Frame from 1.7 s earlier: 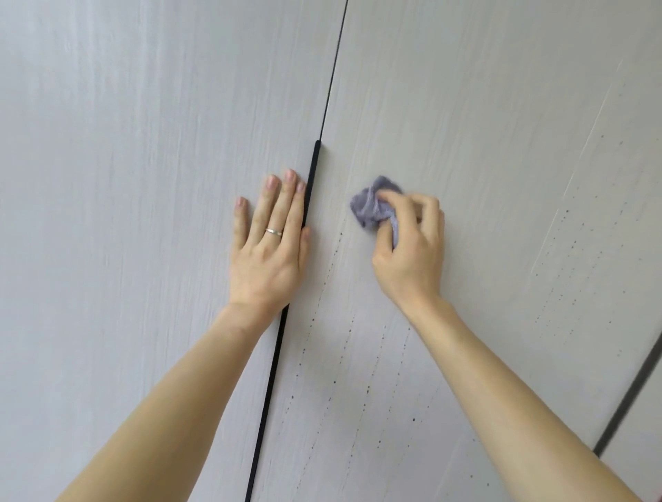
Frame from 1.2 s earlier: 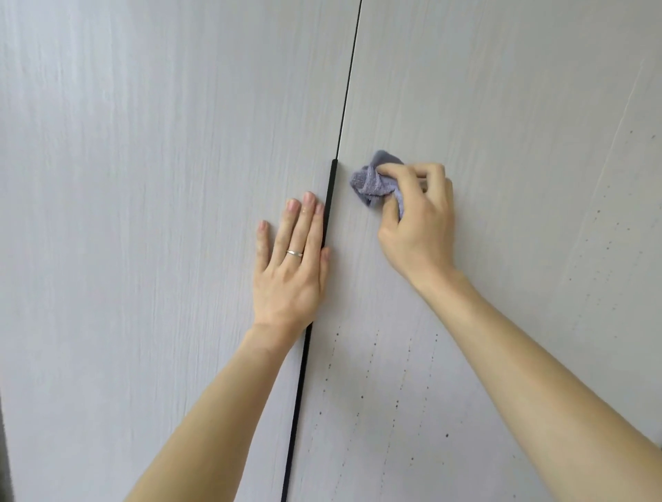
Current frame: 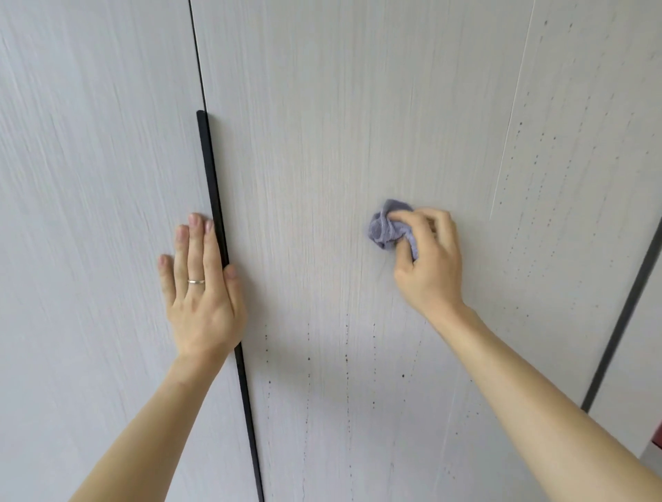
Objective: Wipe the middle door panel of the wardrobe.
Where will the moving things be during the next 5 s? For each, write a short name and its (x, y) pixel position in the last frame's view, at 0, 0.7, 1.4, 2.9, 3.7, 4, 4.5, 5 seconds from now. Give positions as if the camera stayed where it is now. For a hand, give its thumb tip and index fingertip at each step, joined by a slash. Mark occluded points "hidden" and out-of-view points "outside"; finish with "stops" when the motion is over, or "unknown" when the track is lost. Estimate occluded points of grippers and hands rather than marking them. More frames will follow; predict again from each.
purple cleaning cloth: (391, 225) (443, 232) (454, 254) (355, 387) (295, 315) (278, 337) (254, 306) (282, 341)
left hand: (218, 266)/(196, 226) (222, 285)/(198, 248) (221, 288)/(198, 253) (226, 303)/(202, 266) (226, 321)/(204, 285) (235, 387)/(223, 353) (222, 410)/(220, 377) (220, 413)/(219, 379)
right hand: (411, 241)/(393, 218) (461, 249)/(448, 226) (469, 271)/(461, 247) (376, 393)/(357, 382) (326, 318)/(302, 308) (296, 335)/(279, 328) (285, 308)/(262, 295) (308, 344)/(287, 332)

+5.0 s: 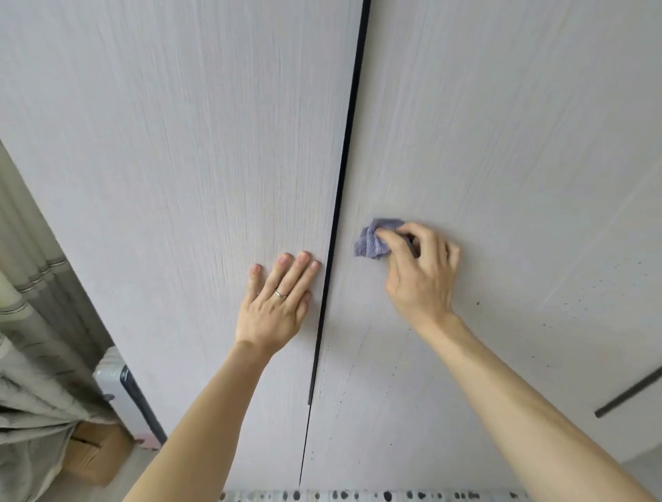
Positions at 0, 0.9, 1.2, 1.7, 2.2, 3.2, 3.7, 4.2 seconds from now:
purple cleaning cloth: (378, 238) (430, 329) (471, 292) (464, 343) (415, 353) (378, 346) (345, 359) (329, 351)
left hand: (301, 291)/(308, 260) (327, 293)/(309, 259) (327, 294)/(308, 263) (329, 294)/(308, 265) (326, 319)/(315, 289) (311, 362)/(309, 340) stops
right hand: (403, 247)/(385, 229) (451, 340)/(436, 321) (488, 307)/(482, 287) (477, 356)/(472, 337) (429, 364)/(420, 346) (393, 353)/(384, 344) (362, 363)/(349, 356) (342, 356)/(330, 348)

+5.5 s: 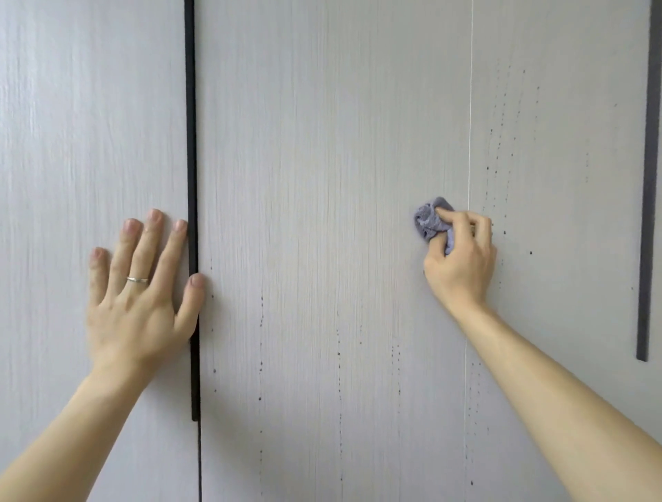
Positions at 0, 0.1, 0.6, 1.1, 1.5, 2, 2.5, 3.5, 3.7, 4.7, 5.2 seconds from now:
purple cleaning cloth: (433, 220) (435, 223) (406, 270) (357, 295) (311, 270) (259, 246) (223, 215) (269, 336) (275, 404) (366, 410) (410, 401)
left hand: (193, 276)/(171, 227) (193, 274)/(172, 224) (190, 322)/(167, 278) (190, 324)/(165, 279) (188, 325)/(166, 281) (181, 325)/(166, 283) (177, 325)/(162, 283) (179, 329)/(165, 286) (179, 332)/(164, 287) (191, 376)/(165, 331) (194, 377)/(168, 333)
right hand: (444, 237)/(437, 216) (448, 243)/(442, 221) (422, 289)/(414, 265) (372, 313)/(359, 290) (331, 287)/(316, 262) (283, 259)/(263, 237) (244, 231)/(222, 207) (296, 341)/(273, 324) (302, 401)/(272, 388) (390, 417)/(363, 394) (429, 416)/(412, 394)

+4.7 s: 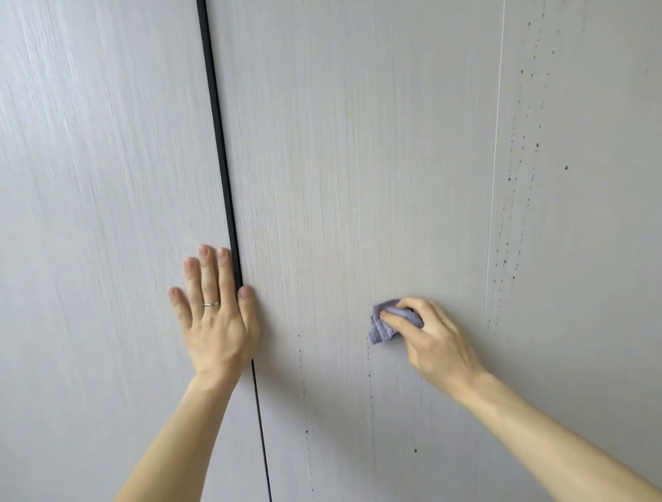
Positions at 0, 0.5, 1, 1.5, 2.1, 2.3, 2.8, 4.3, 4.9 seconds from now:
purple cleaning cloth: (391, 321) (433, 315) (424, 345) (394, 364) (337, 347) (318, 286) (293, 267) (403, 333) (449, 333)
left hand: (238, 290)/(213, 254) (241, 291)/(215, 256) (240, 290)/(215, 255) (239, 298)/(215, 263) (238, 340)/(224, 307) (238, 341)/(225, 308) (239, 345)/(226, 311) (259, 374)/(228, 343) (264, 377)/(229, 349)
right hand: (413, 327)/(388, 307) (450, 327)/(434, 307) (442, 357)/(427, 337) (413, 375)/(398, 355) (360, 347)/(337, 333) (340, 289)/(322, 276) (319, 270)/(297, 255) (421, 343)/(404, 329) (469, 350)/(452, 329)

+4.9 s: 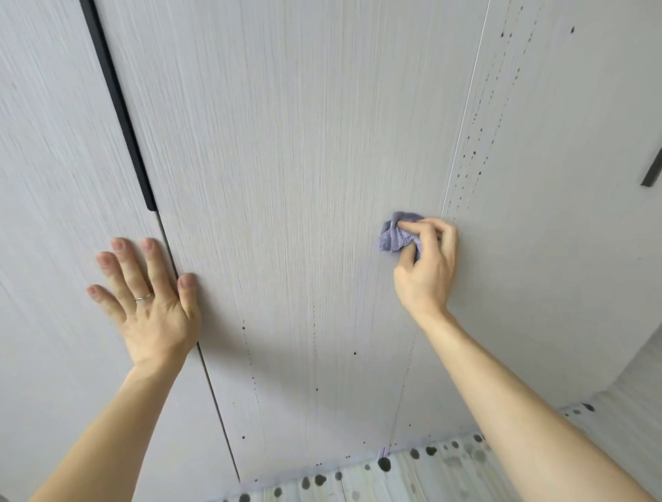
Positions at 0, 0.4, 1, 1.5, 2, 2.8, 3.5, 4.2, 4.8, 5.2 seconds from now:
purple cleaning cloth: (399, 233) (382, 304) (304, 274) (237, 275) (236, 304) (302, 359) (373, 378) (344, 385) (343, 395) (273, 362)
left hand: (186, 272)/(136, 239) (186, 270)/(138, 238) (183, 283)/(140, 250) (176, 312)/(148, 275) (174, 314)/(146, 281) (208, 304)/(150, 283) (210, 302)/(150, 287) (211, 304)/(155, 282) (195, 341)/(168, 305) (194, 343)/(168, 310)
right hand: (416, 251)/(403, 228) (395, 324)/(386, 304) (325, 282)/(309, 269) (262, 278)/(243, 263) (263, 298)/(237, 293) (312, 363)/(301, 356) (386, 394)/(373, 374) (349, 396)/(347, 377) (351, 403)/(348, 383) (290, 371)/(278, 355)

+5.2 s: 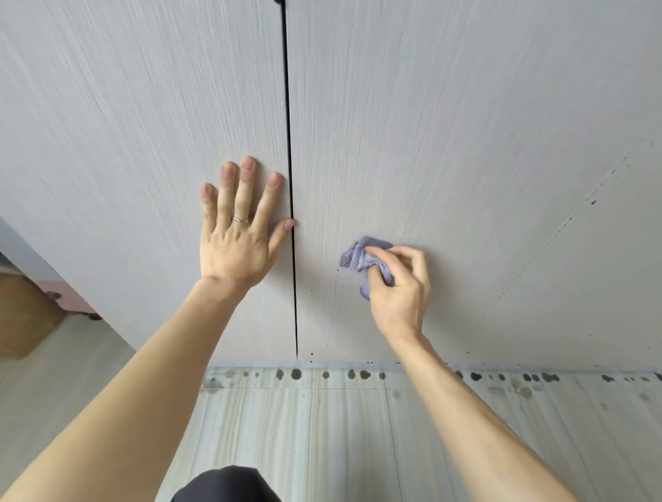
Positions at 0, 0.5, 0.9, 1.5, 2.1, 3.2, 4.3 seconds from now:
purple cleaning cloth: (365, 258) (354, 270) (402, 314) (360, 298) (321, 296) (337, 317) (343, 329)
left hand: (288, 218)/(268, 171) (285, 220)/(264, 181) (282, 221)/(255, 185) (287, 273)/(272, 240) (290, 301)/(274, 276) (284, 311)/(288, 282) (288, 316)/(290, 284)
right hand: (382, 270)/(373, 251) (375, 272)/(360, 261) (418, 322)/(403, 306) (377, 300)/(364, 289) (341, 289)/(326, 283) (351, 322)/(338, 309) (359, 335)/(347, 324)

